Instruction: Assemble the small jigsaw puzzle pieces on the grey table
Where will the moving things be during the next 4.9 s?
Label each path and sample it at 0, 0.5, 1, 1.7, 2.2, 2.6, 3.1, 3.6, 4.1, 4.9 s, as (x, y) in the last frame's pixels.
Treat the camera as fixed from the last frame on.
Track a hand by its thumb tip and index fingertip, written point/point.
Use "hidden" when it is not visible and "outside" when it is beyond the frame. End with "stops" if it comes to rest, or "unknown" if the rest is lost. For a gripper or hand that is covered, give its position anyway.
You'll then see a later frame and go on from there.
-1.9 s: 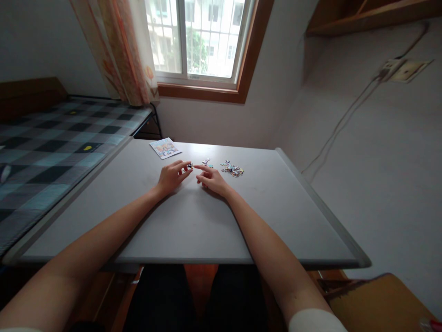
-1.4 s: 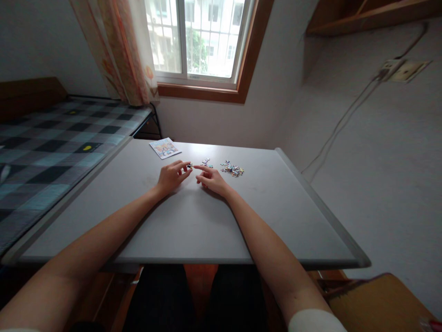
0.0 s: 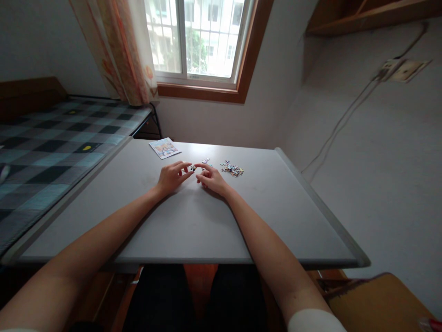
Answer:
small jigsaw puzzle piece: (193, 169) (195, 172) (210, 169) (211, 171) (210, 169) (210, 169) (209, 168) (207, 167) (199, 174) (197, 175)
left hand: (193, 172)/(192, 166) (194, 175)/(195, 171) (185, 169)/(185, 159) (185, 170)/(182, 164) (183, 170)/(181, 169) (186, 171)/(183, 171) (187, 174)/(184, 172) (189, 169)/(190, 169) (194, 174)/(195, 173) (192, 174)/(192, 175)
right hand: (197, 177)/(193, 167) (197, 173)/(196, 172) (211, 167)/(210, 169) (212, 168)/(211, 164) (212, 168)/(209, 167) (212, 168)/(208, 167) (211, 169)/(207, 167) (209, 169)/(205, 168) (200, 176)/(198, 178) (200, 178)/(199, 179)

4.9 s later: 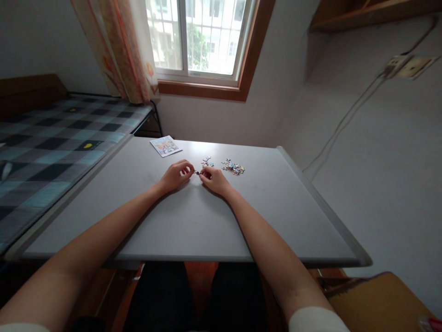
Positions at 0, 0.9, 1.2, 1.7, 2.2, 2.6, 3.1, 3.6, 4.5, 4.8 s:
small jigsaw puzzle piece: (198, 173) (199, 172) (200, 172) (200, 172) (199, 170) (198, 172) (197, 173) (198, 174) (199, 172) (206, 166)
left hand: (193, 172)/(192, 173) (192, 170)/(194, 172) (193, 173)/(194, 174) (197, 177)/(200, 172) (195, 174)/(195, 171) (198, 178)/(193, 176) (198, 179)/(196, 174) (199, 179)/(195, 175) (196, 177)/(197, 173) (193, 173)/(195, 167)
right hand: (201, 177)/(200, 177) (202, 173)/(202, 179) (202, 171)/(204, 180) (200, 172)/(204, 181) (201, 171)/(200, 174) (200, 173)/(199, 176) (199, 174)/(198, 176) (198, 178)/(198, 179) (200, 176)/(200, 177) (207, 167)/(207, 169)

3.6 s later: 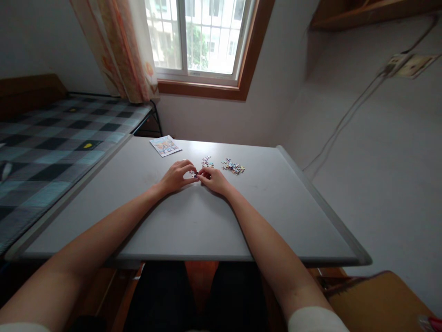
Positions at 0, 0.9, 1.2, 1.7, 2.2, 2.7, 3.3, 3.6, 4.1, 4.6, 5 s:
small jigsaw puzzle piece: (198, 173) (199, 172) (206, 165) (212, 166) (212, 169) hidden hidden hidden hidden hidden hidden
small pale jigsaw puzzle piece: hidden hidden hidden hidden hidden (214, 167) (212, 168) (211, 168) (210, 168) (197, 173) (197, 174)
left hand: (199, 179)/(195, 174) (196, 176)/(197, 172) (192, 173)/(195, 166) (195, 179)/(193, 174) (195, 178)/(193, 176) (195, 178)/(193, 177) (194, 179)/(193, 176) (194, 178)/(193, 176) (194, 179)/(193, 176) (196, 173)/(194, 173) (197, 174)/(195, 175)
right hand: (198, 177)/(198, 179) (200, 175)/(200, 177) (206, 167)/(207, 169) (213, 166)/(212, 168) (212, 167)/(212, 169) (216, 168)/(213, 165) (213, 167)/(210, 166) (213, 167)/(210, 166) (213, 167)/(210, 166) (196, 175)/(196, 175) (196, 176)/(198, 178)

